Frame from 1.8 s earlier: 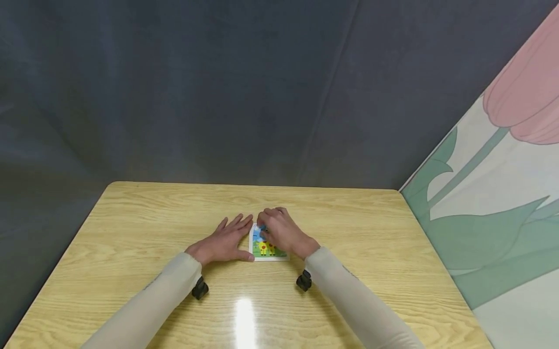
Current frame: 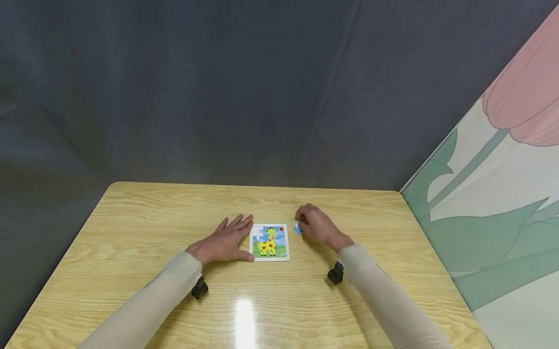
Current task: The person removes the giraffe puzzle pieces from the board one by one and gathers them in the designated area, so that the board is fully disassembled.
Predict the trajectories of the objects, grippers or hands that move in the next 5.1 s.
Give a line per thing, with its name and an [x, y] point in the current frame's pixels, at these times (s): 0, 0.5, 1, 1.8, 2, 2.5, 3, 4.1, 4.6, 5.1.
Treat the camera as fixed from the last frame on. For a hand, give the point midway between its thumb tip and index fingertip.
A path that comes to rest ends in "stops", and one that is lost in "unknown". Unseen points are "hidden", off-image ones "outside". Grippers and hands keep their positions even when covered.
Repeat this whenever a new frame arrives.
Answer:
puzzle piece with giraffe head: [270, 232] [270, 232] [270, 232] [269, 232] [268, 232] [269, 230] [269, 231] [268, 230] [272, 229] [293, 224]
right hand: [303, 222] [285, 230] [276, 233] [276, 233] [275, 234] [276, 233] [274, 231] [275, 231] [281, 230] [303, 226]

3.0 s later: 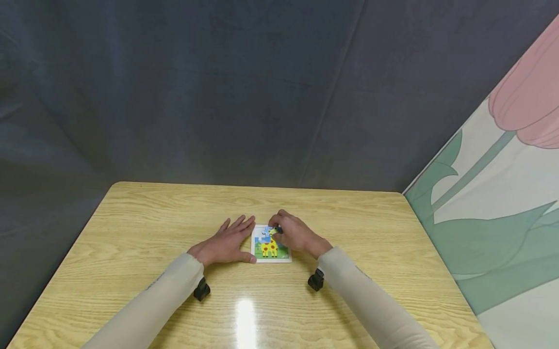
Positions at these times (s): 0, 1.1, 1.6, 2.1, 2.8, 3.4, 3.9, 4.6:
puzzle piece with giraffe head: [271, 232] [270, 231] [274, 230] [295, 225] [317, 227] stops
right hand: [277, 232] [277, 232] [283, 232] [306, 227] [326, 228] [321, 225] [296, 230] [287, 236]

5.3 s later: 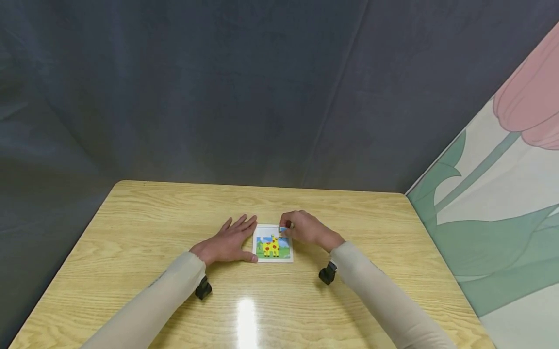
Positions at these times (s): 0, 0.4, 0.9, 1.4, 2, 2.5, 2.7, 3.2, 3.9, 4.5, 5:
blue puzzle piece with red sun: [285, 230] [300, 226] [327, 226] [338, 226] stops
right hand: [288, 234] [303, 229] [331, 229] [342, 228] [341, 228] [325, 225] [305, 231] [271, 242] [268, 245] stops

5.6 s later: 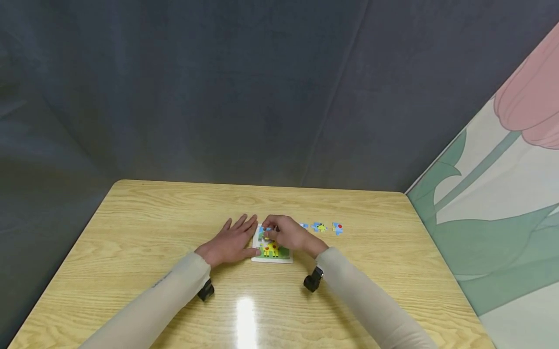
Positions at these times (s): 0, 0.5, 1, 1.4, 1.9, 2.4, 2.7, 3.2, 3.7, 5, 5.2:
puzzle piece with sky and giraffe rump: [265, 235] [288, 232] [308, 237] [307, 241] stops
puzzle piece with giraffe neck and body: [273, 245] [273, 245] [273, 245] [273, 245] [273, 245] [273, 245] [273, 245] [273, 245] [272, 240] [294, 237] [307, 237]
right hand: [269, 233] [295, 230] [316, 237] [314, 243] [313, 244] [307, 240] [291, 240] [276, 244] [276, 243] [299, 234] [312, 233]

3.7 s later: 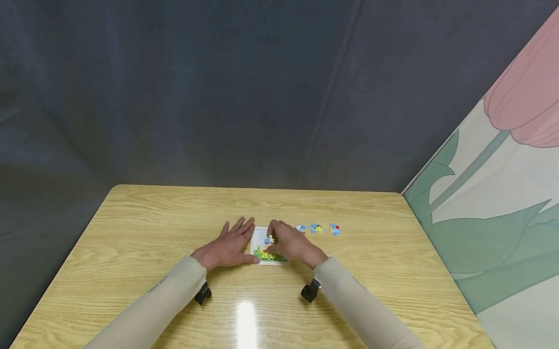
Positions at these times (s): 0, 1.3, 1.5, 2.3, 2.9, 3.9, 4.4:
puzzle piece with giraffe neck and body: [270, 241] [291, 238] [304, 238] [323, 243] stops
right hand: [273, 244] [297, 235] [309, 234] [330, 240] [329, 241] [300, 244] [286, 246]

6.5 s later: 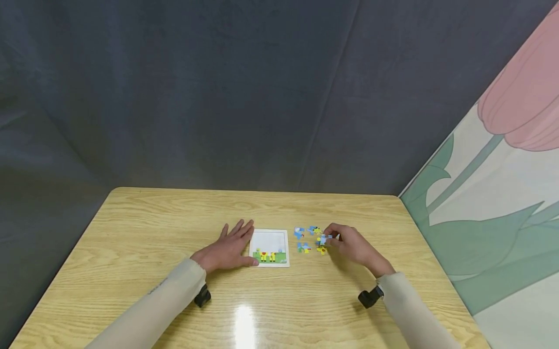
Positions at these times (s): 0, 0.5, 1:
light blue sky puzzle piece: [323, 239] [337, 244] [338, 245]
right hand: [331, 240] [344, 245] [345, 245]

